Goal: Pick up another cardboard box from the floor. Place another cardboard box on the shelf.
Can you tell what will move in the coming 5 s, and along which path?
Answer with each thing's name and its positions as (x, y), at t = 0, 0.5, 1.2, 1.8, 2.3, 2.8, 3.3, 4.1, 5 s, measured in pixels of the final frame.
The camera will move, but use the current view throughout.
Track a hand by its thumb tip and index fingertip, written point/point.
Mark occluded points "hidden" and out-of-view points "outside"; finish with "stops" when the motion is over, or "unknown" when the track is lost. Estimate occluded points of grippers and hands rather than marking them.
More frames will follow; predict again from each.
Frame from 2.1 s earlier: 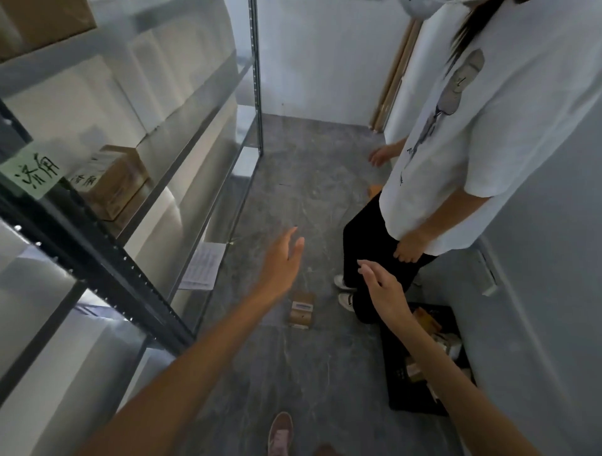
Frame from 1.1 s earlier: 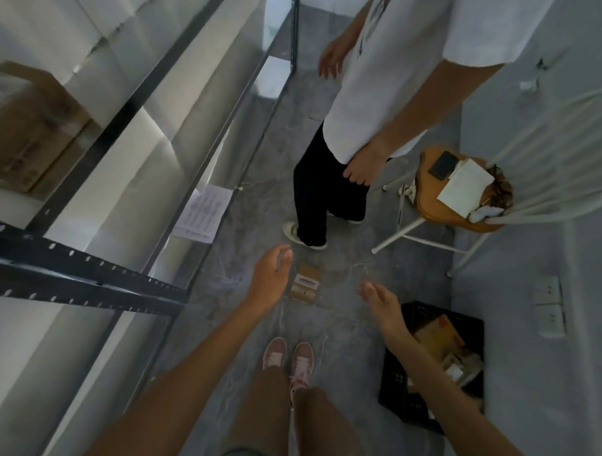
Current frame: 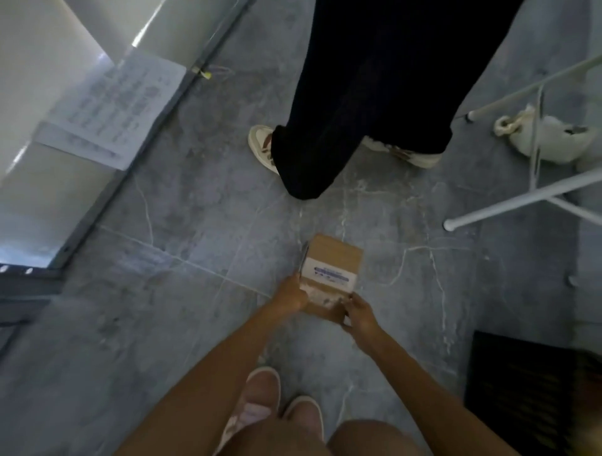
small cardboard box with green note and white tape: (329, 277) (420, 262) hidden hidden hidden hidden hidden hidden hidden
left hand: (304, 294)/(306, 277) (314, 292)/(318, 283) unknown
right hand: (344, 298)/(338, 291) (505, 353)/(493, 286) unknown

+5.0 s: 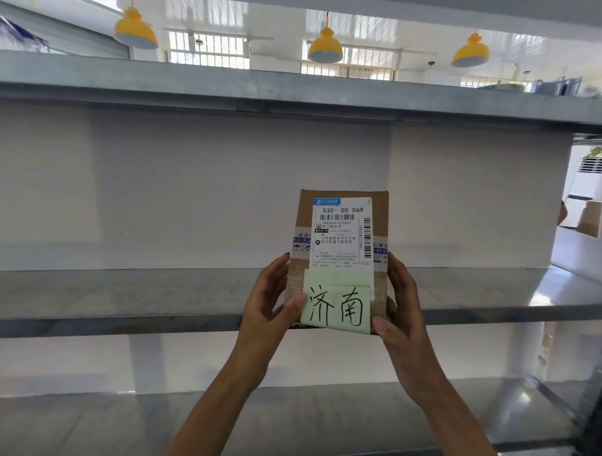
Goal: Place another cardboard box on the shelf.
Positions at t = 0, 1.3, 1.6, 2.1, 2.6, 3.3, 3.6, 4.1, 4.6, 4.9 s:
small cardboard box with green note and white tape: (340, 260) (225, 269) (82, 287) outside outside outside outside outside outside outside
left hand: (310, 296)/(293, 259) (184, 309)/(194, 282) (18, 343)/(54, 311) outside outside outside outside outside outside outside
right hand: (366, 316)/(383, 255) (258, 311)/(269, 253) (106, 343)/(151, 260) outside outside outside outside outside outside outside

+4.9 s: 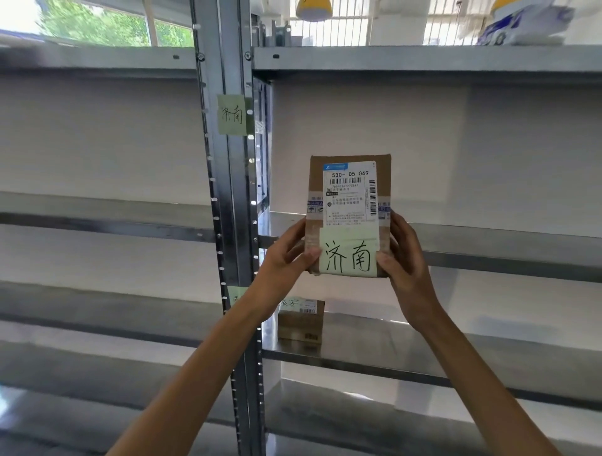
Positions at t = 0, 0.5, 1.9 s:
small cardboard box with green note and white tape: (349, 215) (360, 223) (299, 208)
left hand: (319, 248)/(315, 219) (339, 244)/(326, 223) (286, 210)/(287, 207)
right hand: (376, 251)/(388, 213) (387, 247)/(393, 220) (301, 216)/(312, 200)

